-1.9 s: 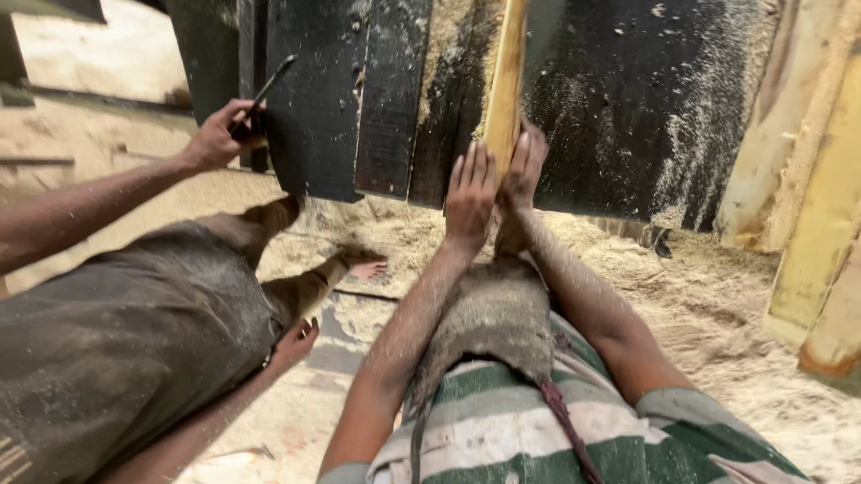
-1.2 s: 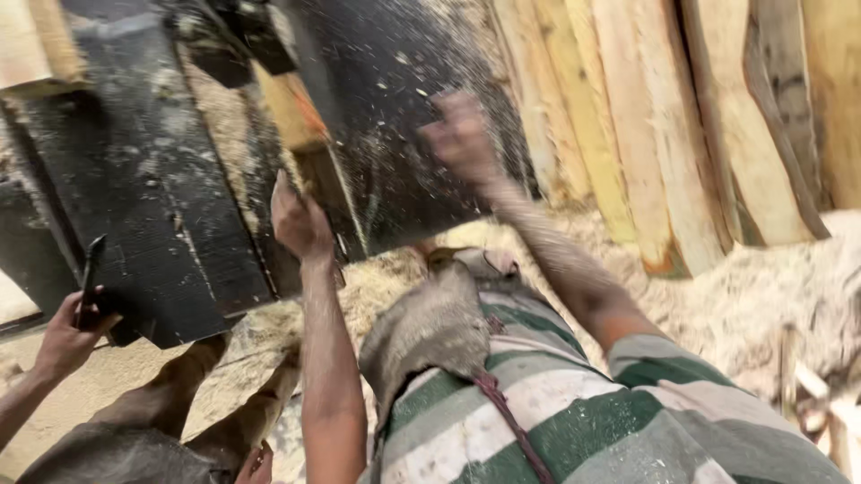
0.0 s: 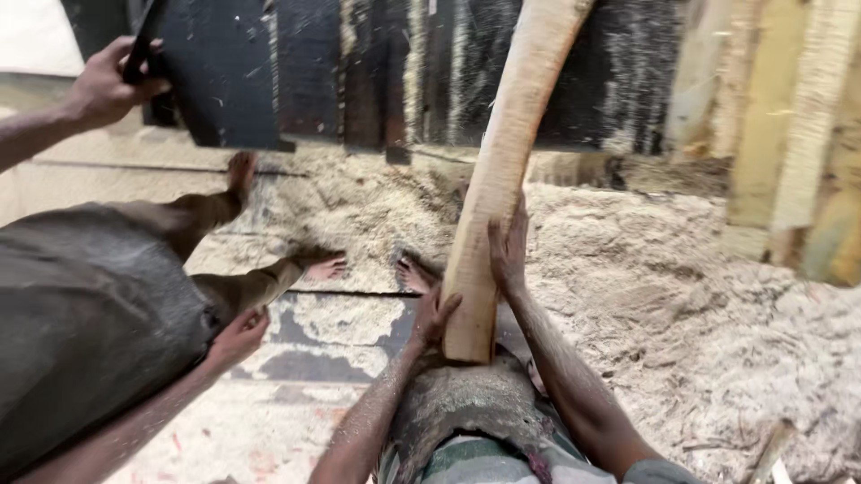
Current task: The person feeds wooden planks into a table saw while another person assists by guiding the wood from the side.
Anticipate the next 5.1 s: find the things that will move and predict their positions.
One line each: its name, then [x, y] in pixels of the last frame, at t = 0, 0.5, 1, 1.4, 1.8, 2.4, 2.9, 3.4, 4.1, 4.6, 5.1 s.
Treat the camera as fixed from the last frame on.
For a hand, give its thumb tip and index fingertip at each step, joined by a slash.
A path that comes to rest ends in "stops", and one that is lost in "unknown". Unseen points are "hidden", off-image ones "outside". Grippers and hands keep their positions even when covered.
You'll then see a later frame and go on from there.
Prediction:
curved pale wooden plank: [509, 141] [435, 156] [477, 110] [480, 69] [461, 23] [453, 21] outside outside outside [453, 172] [445, 147]
left hand: [461, 295]/[456, 280] [411, 317]/[417, 305] [474, 253]/[434, 221] [483, 165]/[443, 133] [474, 106]/[430, 76] [436, 182]/[429, 153] [414, 78]/[412, 29] [406, 174]/[393, 151] [453, 239]/[439, 218] [439, 324]/[426, 295] [437, 290]/[424, 279]
right hand: [486, 220]/[520, 189] [440, 240]/[457, 210] [493, 171]/[494, 158] [508, 85]/[503, 80] [488, 25]/[487, 13] [474, 138]/[488, 113] [480, 6]/outside outside [537, 44]/[567, 20] [412, 278]/[448, 232] [413, 252]/[446, 210]

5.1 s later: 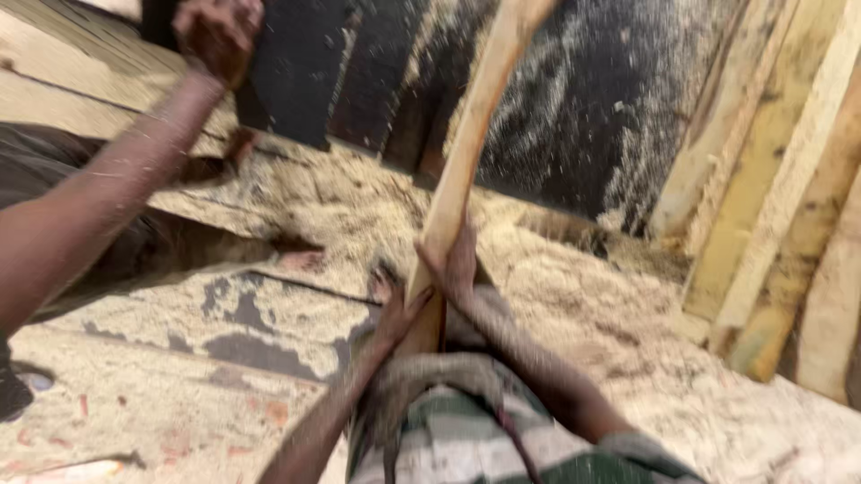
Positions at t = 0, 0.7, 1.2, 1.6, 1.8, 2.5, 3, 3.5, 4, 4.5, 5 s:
curved pale wooden plank: [465, 155] [476, 66] [480, 47] [475, 31] [490, 14] [522, 6] outside [475, 140] [452, 137] [456, 67] [466, 35]
left hand: [428, 291]/[414, 281] [487, 173]/[440, 113] [456, 191]/[435, 142] [436, 158]/[438, 123] [435, 112]/[452, 71] [400, 189]/[392, 172] [417, 234]/[410, 225] [444, 265]/[429, 257] [416, 278]/[411, 273] [461, 194]/[423, 148] [478, 108]/[441, 50]
right hand: [414, 247]/[455, 213] [449, 103]/[494, 72] [476, 144]/[491, 122] [485, 116]/[490, 97] [502, 69]/[507, 54] outside [583, 69]/[585, 65] [440, 219]/[467, 193] [408, 227]/[449, 192] [424, 136]/[456, 121] [449, 43]/[489, 28]

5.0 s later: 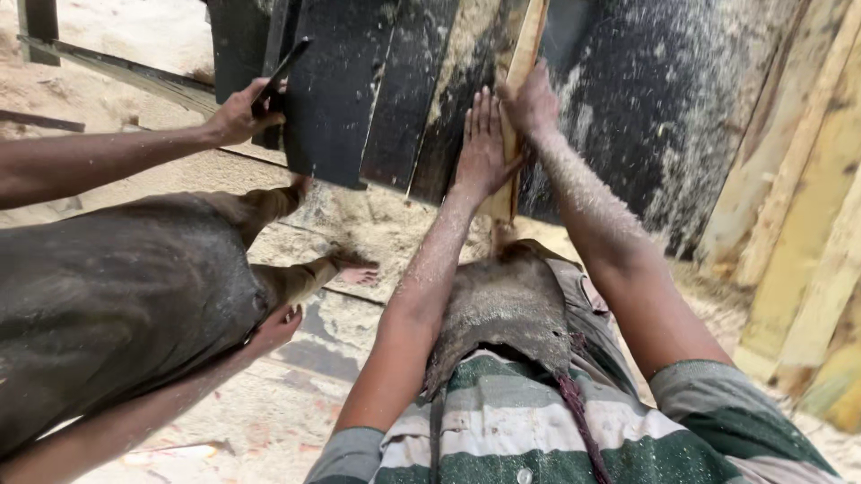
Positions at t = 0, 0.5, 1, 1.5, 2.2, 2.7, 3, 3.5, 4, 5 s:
curved pale wooden plank: [519, 74] [523, 59] [556, 33] hidden hidden hidden hidden hidden hidden hidden
yellow wooden plank: [814, 215] [814, 215] [814, 215] [814, 215] outside [548, 199] [480, 191] [517, 76] [531, 8] outside
left hand: [531, 156]/[492, 100] [486, 173]/[495, 143] [502, 102]/[499, 67] [438, 241]/[432, 232] [441, 258]/[434, 242] [487, 307]/[478, 292] [441, 326]/[438, 313] [474, 217]/[448, 187] [523, 66]/[496, 23] [511, 67]/[523, 38]
right hand: [501, 86]/[543, 66] [535, 136]/[536, 119] [591, 7]/[577, 10] outside [746, 248]/[850, 248] [511, 262]/[554, 246] [478, 273]/[504, 245] [513, 159]/[535, 139] [556, 13]/[573, 3] outside

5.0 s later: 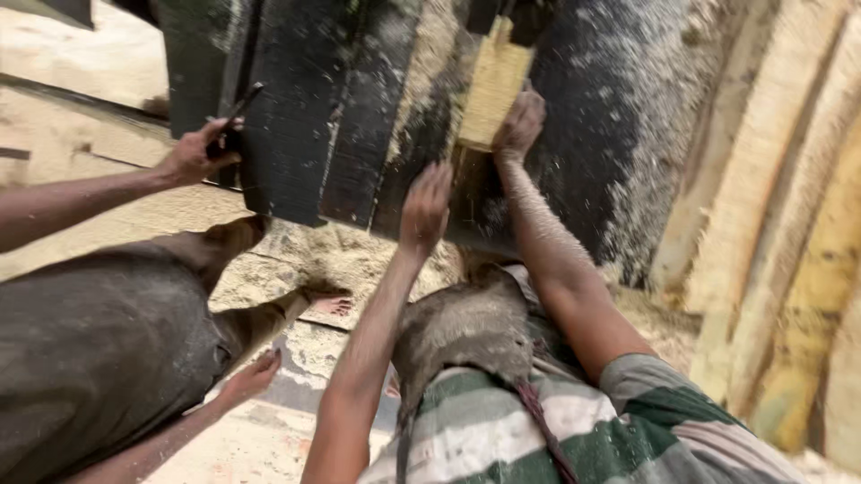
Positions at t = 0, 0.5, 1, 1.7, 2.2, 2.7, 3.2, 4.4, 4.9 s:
yellow wooden plank: [495, 78] [520, 31] outside [462, 185] [431, 194] [453, 125] [439, 106] [475, 16] [482, 64]
left hand: [437, 192]/[446, 168] [381, 344]/[370, 335] [364, 362]/[355, 364] [410, 316]/[408, 310] [402, 338]/[407, 319] [434, 252]/[392, 196] [407, 234]/[399, 199] [367, 278]/[365, 271] [344, 344]/[342, 338]
right hand: [520, 94]/[513, 99] outside [541, 150]/[556, 129] [415, 255]/[473, 227] [383, 293]/[435, 254] [415, 185]/[477, 150] [415, 215]/[426, 170] [499, 5]/outside [508, 147]/[531, 121]

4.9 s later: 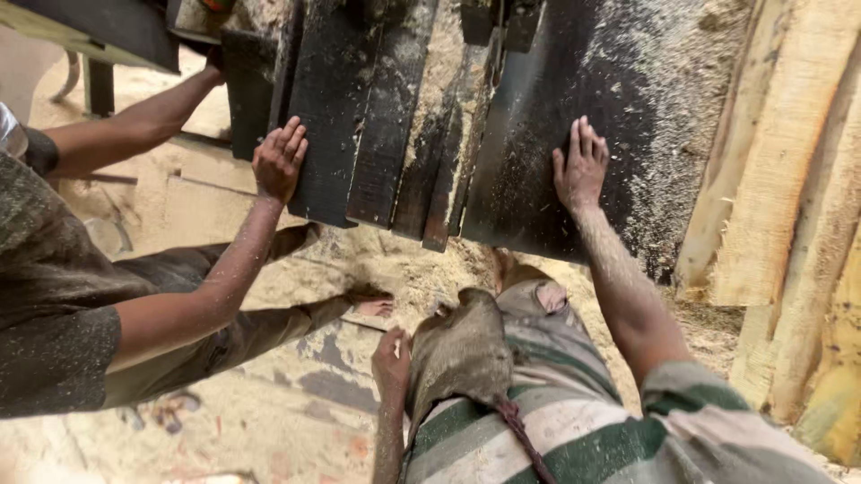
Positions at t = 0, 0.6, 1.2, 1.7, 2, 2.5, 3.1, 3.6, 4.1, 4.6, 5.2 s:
yellow wooden plank: [530, 74] [539, 131] [453, 196] [465, 151] [492, 112] [470, 105] [465, 86] [458, 54] hidden hidden [564, 139]
left hand: [404, 336]/[403, 331] [441, 314]/[435, 296] [432, 331]/[436, 330] [462, 264]/[426, 216] [485, 194]/[454, 141] [446, 212]/[449, 185] [447, 149]/[444, 118] [437, 94]/[420, 86] [424, 211]/[426, 190] [400, 301]/[398, 295] [431, 325]/[432, 317]
right hand: [560, 145]/[582, 117] [511, 183]/[557, 152] [417, 288]/[462, 253] [443, 216]/[481, 177] [471, 138]/[502, 102] [458, 223]/[469, 193] [466, 153]/[474, 124] [549, 197]/[562, 163] [554, 202]/[575, 174] [563, 188]/[586, 171] [523, 188]/[577, 162]

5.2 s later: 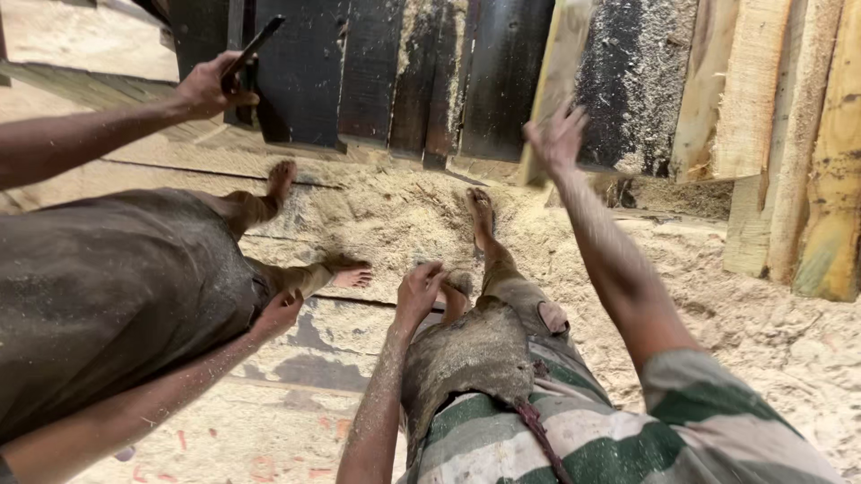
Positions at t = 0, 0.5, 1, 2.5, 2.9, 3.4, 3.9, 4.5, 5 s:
yellow wooden plank: [560, 74] [470, 155] [460, 106] [468, 27] [458, 46] hidden hidden hidden hidden
wide rough-sawn wooden plank: [751, 81] [751, 81] [751, 81] [751, 81] [751, 81] [634, 149] [506, 211] [443, 207] [491, 152]
left hand: [443, 273]/[440, 267] [461, 310]/[452, 298] [458, 245]/[448, 248] [472, 104]/[447, 55] [461, 115]/[422, 80] [524, 244]/[508, 233] [463, 337]/[456, 315] [437, 336]/[429, 319] [489, 265]/[460, 227]
right hand: [521, 128]/[574, 97] [445, 220]/[472, 186] [446, 149]/[480, 125] [523, 82]/[555, 45] [666, 139]/[752, 112] [565, 199]/[648, 190] [526, 277]/[541, 256] [484, 270]/[499, 245] [535, 207]/[541, 189]

